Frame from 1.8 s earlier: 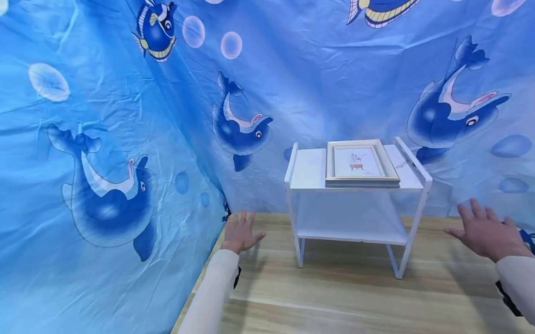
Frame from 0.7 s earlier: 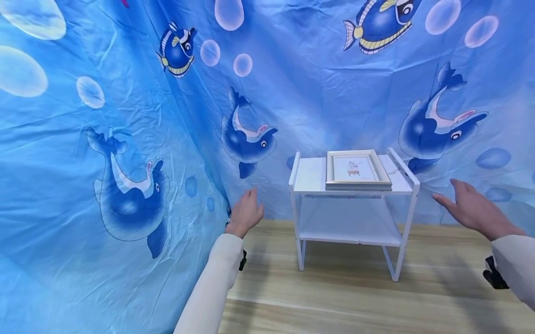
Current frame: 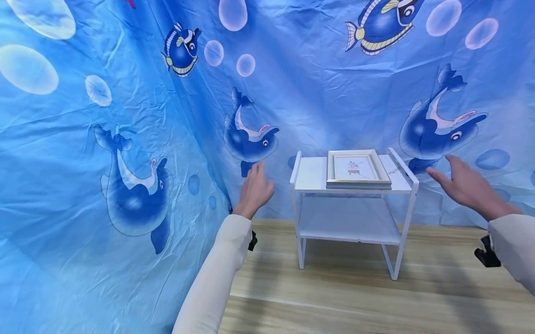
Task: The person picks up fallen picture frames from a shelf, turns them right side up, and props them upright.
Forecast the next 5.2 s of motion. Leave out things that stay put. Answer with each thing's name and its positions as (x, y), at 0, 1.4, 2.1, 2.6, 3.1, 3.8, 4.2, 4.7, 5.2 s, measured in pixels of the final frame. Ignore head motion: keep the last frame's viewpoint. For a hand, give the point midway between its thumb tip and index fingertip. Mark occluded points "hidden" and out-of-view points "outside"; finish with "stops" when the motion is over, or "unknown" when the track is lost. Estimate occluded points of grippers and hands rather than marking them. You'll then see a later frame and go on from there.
left hand: (262, 168) (320, 145) (328, 154) (332, 157) (337, 158) (332, 159) stops
right hand: (441, 161) (387, 136) (371, 151) (373, 153) (372, 153) (377, 159) stops

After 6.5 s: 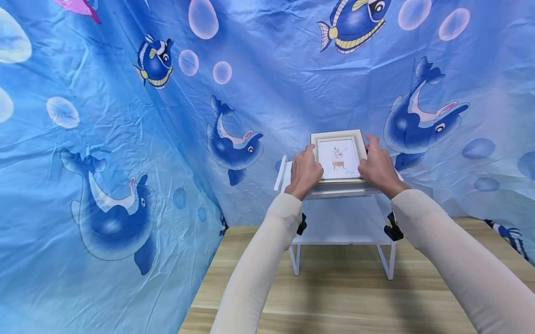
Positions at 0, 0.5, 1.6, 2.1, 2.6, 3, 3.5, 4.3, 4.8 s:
cream picture frame with plant print: (339, 158) (337, 154) (336, 149) (335, 148) (335, 147) (335, 146) stops
right hand: (364, 146) (364, 143) (362, 139) (362, 138) (362, 137) (362, 137) (362, 135) stops

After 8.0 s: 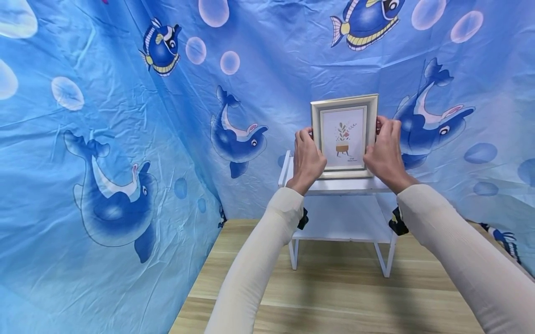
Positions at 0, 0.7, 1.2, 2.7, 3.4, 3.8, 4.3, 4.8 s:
left hand: (310, 139) (310, 140) (310, 141) (310, 135) (312, 150) stops
right hand: (373, 130) (374, 131) (348, 105) (312, 107) (308, 108) (307, 107) (309, 108) (312, 109)

